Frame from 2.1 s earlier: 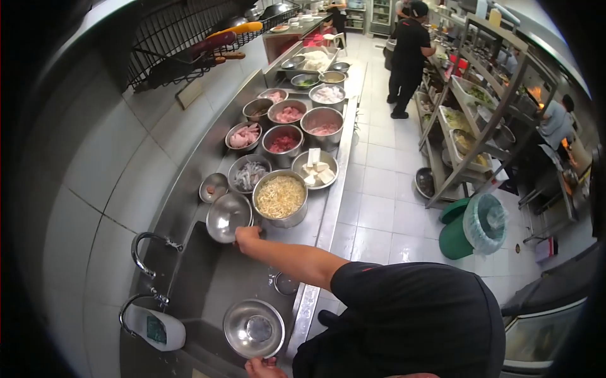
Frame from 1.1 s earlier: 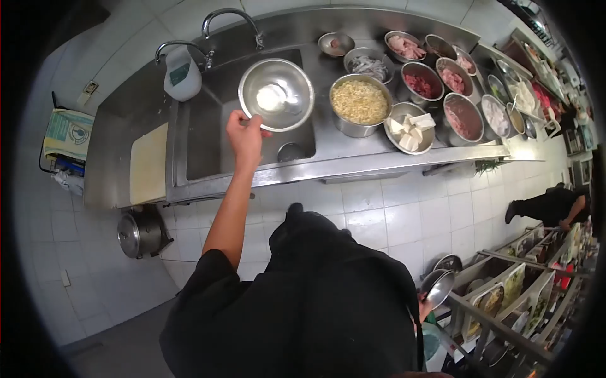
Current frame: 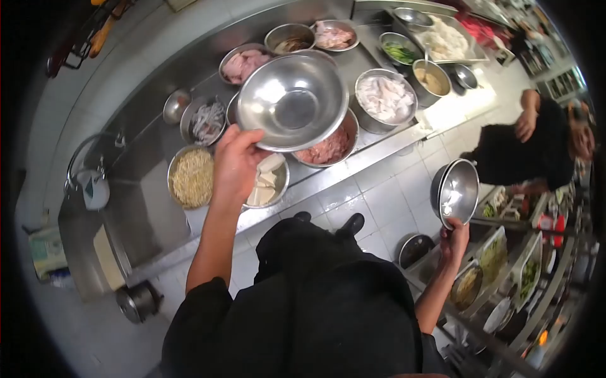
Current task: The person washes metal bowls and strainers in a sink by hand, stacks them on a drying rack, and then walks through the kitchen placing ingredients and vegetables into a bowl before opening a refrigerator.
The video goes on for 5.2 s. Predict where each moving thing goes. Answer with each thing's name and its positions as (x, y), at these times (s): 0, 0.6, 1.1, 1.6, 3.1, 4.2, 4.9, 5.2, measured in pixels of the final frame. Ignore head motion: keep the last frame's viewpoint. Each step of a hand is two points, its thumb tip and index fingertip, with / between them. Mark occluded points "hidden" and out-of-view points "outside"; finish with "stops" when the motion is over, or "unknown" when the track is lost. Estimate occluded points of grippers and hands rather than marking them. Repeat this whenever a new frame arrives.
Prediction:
shallow steel mixing bowl: (293, 101) (262, 266) (275, 374) outside (476, 239) (507, 181) (515, 137) (531, 135)
steel mixing bowl: (457, 194) (409, 132) (308, 225) (262, 314) (478, 290) (535, 227) (560, 202) (559, 214)
left hand: (256, 130)/(254, 125) (267, 288)/(265, 295) outside outside (477, 230)/(474, 228) (505, 174)/(502, 170) (510, 133)/(508, 129) (525, 129)/(525, 125)
right hand: (450, 218)/(455, 211) (431, 154)/(423, 135) (338, 233)/(321, 219) (282, 312)/(268, 306) (476, 309)/(477, 305) (542, 240)/(540, 240) (560, 202)/(560, 208) (561, 209)/(559, 216)

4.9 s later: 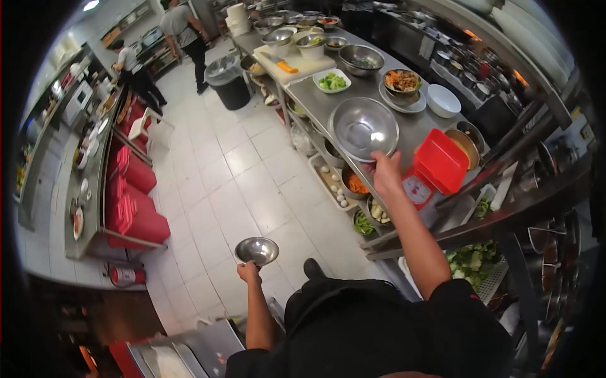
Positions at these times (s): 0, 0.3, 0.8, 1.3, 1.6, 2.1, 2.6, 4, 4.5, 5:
shallow steel mixing bowl: (257, 251) (241, 207) (259, 120) (222, 87) (221, 79) (230, 77) (213, 54) (244, 34) stops
steel mixing bowl: (364, 129) (382, 117) (377, 124) stops
left hand: (253, 261)/(248, 262) (236, 220)/(229, 224) (244, 136)/(237, 137) (213, 101)/(208, 104) (210, 87)/(206, 89) (217, 80)/(216, 84) (206, 63)/(202, 64) (232, 44)/(234, 46) (218, 94)/(215, 95) (220, 105)/(218, 106)
right hand: (374, 155)/(383, 146) (381, 132)/(391, 131) (328, 116)/(328, 117) (243, 84)/(248, 90) (231, 79)/(237, 81) (241, 75)/(246, 74) (237, 50)/(238, 51) (253, 34)/(255, 34) (255, 41)/(257, 42) (280, 52)/(281, 53)

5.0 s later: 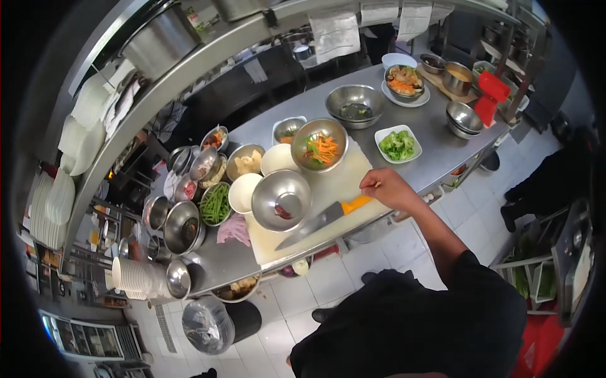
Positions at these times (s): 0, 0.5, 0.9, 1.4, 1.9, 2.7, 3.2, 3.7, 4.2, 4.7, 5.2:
left hand: (295, 338)/(297, 341) (304, 346)/(307, 349) (315, 353)/(317, 356) (317, 349)/(319, 352) (323, 345)/(320, 345) (329, 350)/(324, 349) (328, 348)/(324, 347) (331, 356)/(331, 359) (318, 363)/(317, 363) (260, 341)/(256, 338) (265, 341)/(261, 336)
right hand: (366, 192)/(365, 191) (387, 264)/(384, 260) (393, 278)/(391, 278) (395, 252)/(391, 249) (399, 242)/(396, 238) (392, 245)/(390, 242) (395, 242)/(394, 240) (380, 249)/(378, 247) (304, 292)/(302, 291) (257, 300)/(255, 299) (266, 293)/(265, 289)

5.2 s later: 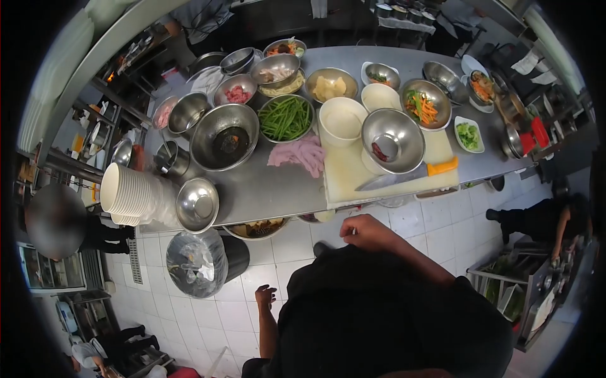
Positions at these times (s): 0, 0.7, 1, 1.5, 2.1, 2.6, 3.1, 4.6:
left hand: (274, 291)/(269, 284) (301, 197)/(295, 196) (318, 163)/(316, 155) (313, 164)/(310, 162) (312, 166)/(310, 163) (313, 168)/(310, 166) (312, 173)/(309, 170) (310, 185)/(309, 176)
right hand: (348, 238)/(345, 234) (330, 216)/(328, 215) (362, 220)/(361, 217) (366, 222)/(364, 218) (356, 220)/(354, 217) (342, 217)/(341, 213) (341, 216)/(341, 213) (446, 173)/(444, 173)

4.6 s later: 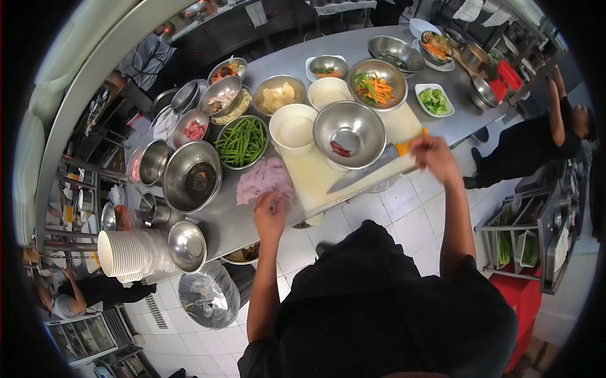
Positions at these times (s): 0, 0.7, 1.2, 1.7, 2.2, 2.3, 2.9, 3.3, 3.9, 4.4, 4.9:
left hand: (280, 201)/(277, 194) (278, 274)/(274, 271) (292, 306)/(290, 306) (290, 301)/(288, 298) (287, 305)/(286, 304) (287, 304)/(284, 302) (285, 283)/(285, 282) (287, 226)/(289, 224) (339, 159)/(324, 162) (291, 200)/(287, 198) (278, 238)/(277, 240)
right hand: (413, 152)/(411, 153) (402, 96)/(403, 98) (401, 98)/(403, 100) (411, 98)/(412, 102) (428, 110)/(428, 115) (428, 112)/(428, 115) (429, 94)/(429, 92) (416, 86)/(413, 85) (403, 98)/(403, 95) (455, 74)/(456, 75) (489, 101)/(491, 106)

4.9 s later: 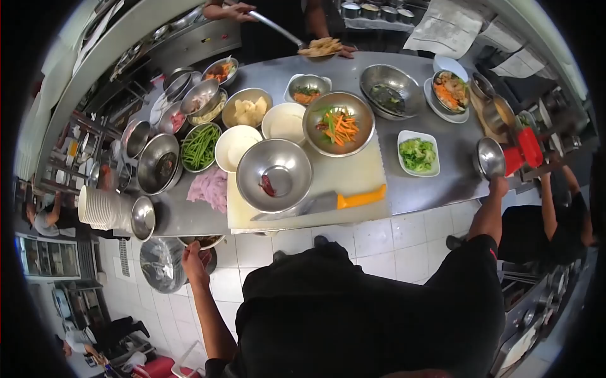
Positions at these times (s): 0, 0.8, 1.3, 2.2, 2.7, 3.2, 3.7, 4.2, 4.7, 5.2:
steel mixing bowl: (490, 158) (390, 64) (261, 74) (313, 50) (293, 63) (291, 61) (432, 102) (462, 189) (455, 184) hidden
left hand: (195, 243)/(196, 244) (209, 266)/(210, 265) (218, 257)/(220, 257) (250, 306)/(250, 309) (246, 301)/(246, 304) (251, 307)/(251, 310) (253, 297)/(255, 300) (245, 279)/(245, 281) (251, 297)/(252, 301) (226, 287)/(227, 288)
right hand: (496, 171)/(496, 178) (416, 68)/(415, 72) (287, 62)/(286, 63) (328, 55)/(329, 53) (320, 65)/(318, 65) (321, 66)/(319, 67) (457, 130)/(460, 129) (466, 208)/(463, 207) (470, 137)/(471, 132) (177, 138)/(174, 135)

